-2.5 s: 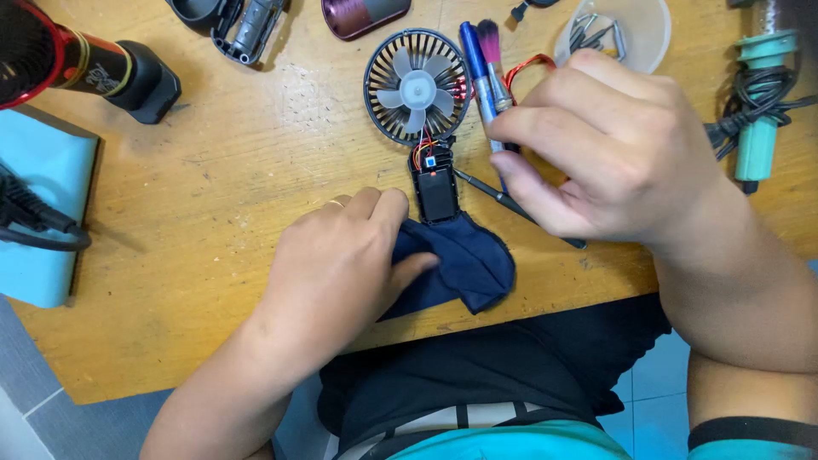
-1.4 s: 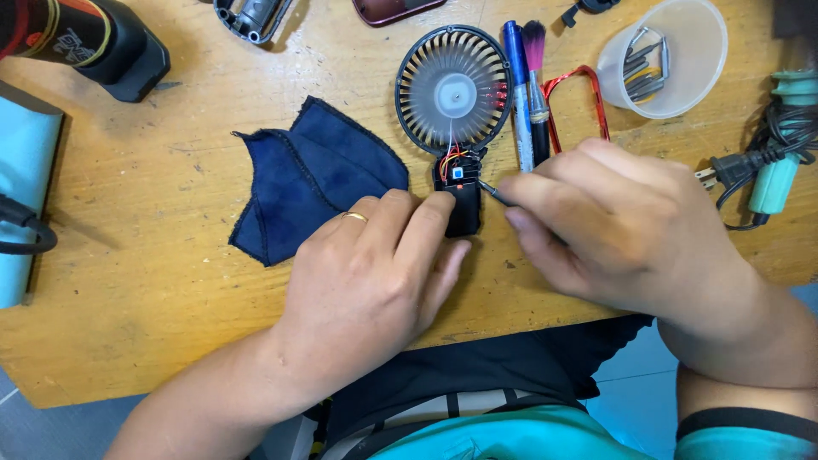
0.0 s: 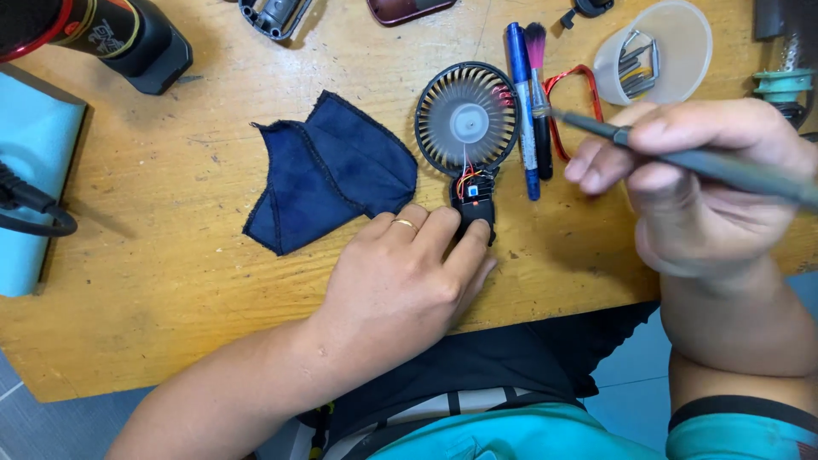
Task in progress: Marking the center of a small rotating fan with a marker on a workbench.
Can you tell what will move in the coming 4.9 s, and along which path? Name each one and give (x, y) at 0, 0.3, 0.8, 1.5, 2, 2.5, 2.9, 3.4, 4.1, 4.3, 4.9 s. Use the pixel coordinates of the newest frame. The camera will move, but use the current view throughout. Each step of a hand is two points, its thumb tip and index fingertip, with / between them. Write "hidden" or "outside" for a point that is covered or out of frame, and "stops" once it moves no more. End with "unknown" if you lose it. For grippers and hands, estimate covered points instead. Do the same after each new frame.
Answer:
dark gray precision screwdriver: (697, 158) (637, 147) (614, 144) (607, 147) (605, 152) (603, 158) (602, 163) (593, 170) (604, 164) (598, 167) (592, 167)
right hand: (653, 186)/(649, 135) (563, 153)/(583, 113) (548, 150)/(564, 115) (542, 152)/(557, 117) (542, 150)/(555, 118) (541, 151)/(551, 126) (540, 157)/(545, 132) (537, 160)/(540, 139) (548, 153)/(553, 127) (539, 156)/(544, 134) (538, 154)/(541, 132)

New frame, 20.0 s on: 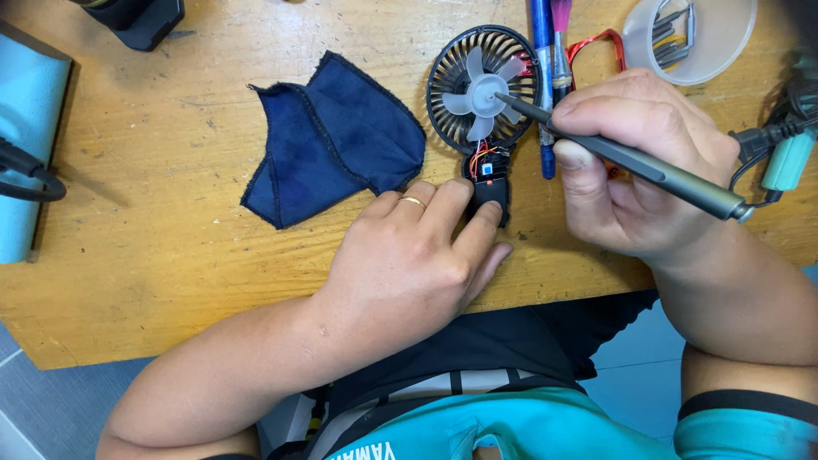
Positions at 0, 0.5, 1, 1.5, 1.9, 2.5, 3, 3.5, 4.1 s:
small black handheld fan: (486, 112) (487, 113) (487, 112) (487, 113) (486, 112) (491, 114) (495, 122) (498, 124) (495, 134)
dark gray precision screwdriver: (624, 155) (619, 154) (622, 154) (624, 153) (628, 157) (777, 28) (624, 231) (603, 227) (597, 271)
left hand: (499, 240)/(485, 200) (499, 239)/(485, 200) (498, 240)/(484, 200) (498, 240)/(485, 201) (491, 210)/(487, 129) (493, 213)/(485, 135) (490, 215)/(488, 139) (493, 209)/(488, 137) (494, 202)/(482, 143)
right hand: (557, 132)/(565, 115) (554, 133)/(561, 112) (558, 131)/(565, 110) (558, 131)/(565, 110) (559, 131)/(565, 110) (782, 95)/(789, 39) (592, 250)/(586, 224) (588, 235)/(572, 204) (552, 150)/(595, 150)

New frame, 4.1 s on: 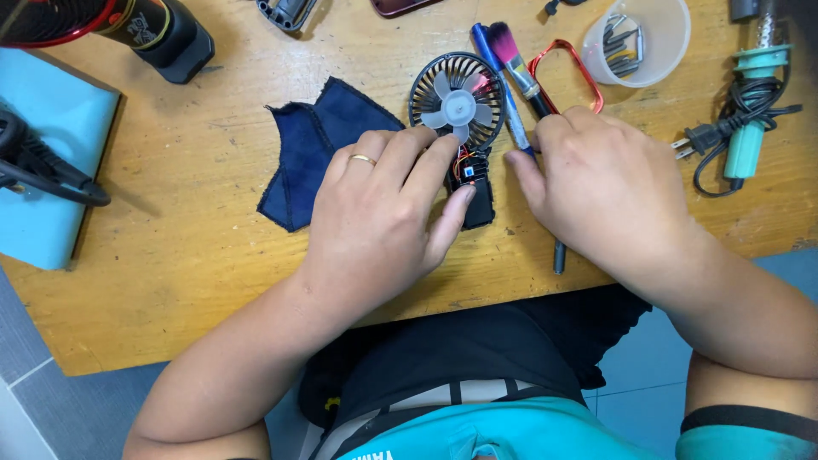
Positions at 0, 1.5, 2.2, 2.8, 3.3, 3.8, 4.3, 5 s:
blue and gray marker: (505, 96) (661, 120) (596, 105) (563, 101) (560, 103) (548, 112) (539, 116) (539, 116)
left hand: (463, 185)/(448, 131) (494, 291)/(490, 295) (507, 291)/(471, 279) (508, 292)/(478, 274) (503, 282)/(484, 260) stops
right hand: (521, 149)/(559, 148) (736, 111)/(692, 94) (511, 120)/(530, 78) (483, 112)/(505, 85) (486, 112)/(502, 84) (474, 118)/(492, 91) (471, 115)/(485, 95) (468, 119)/(486, 95)

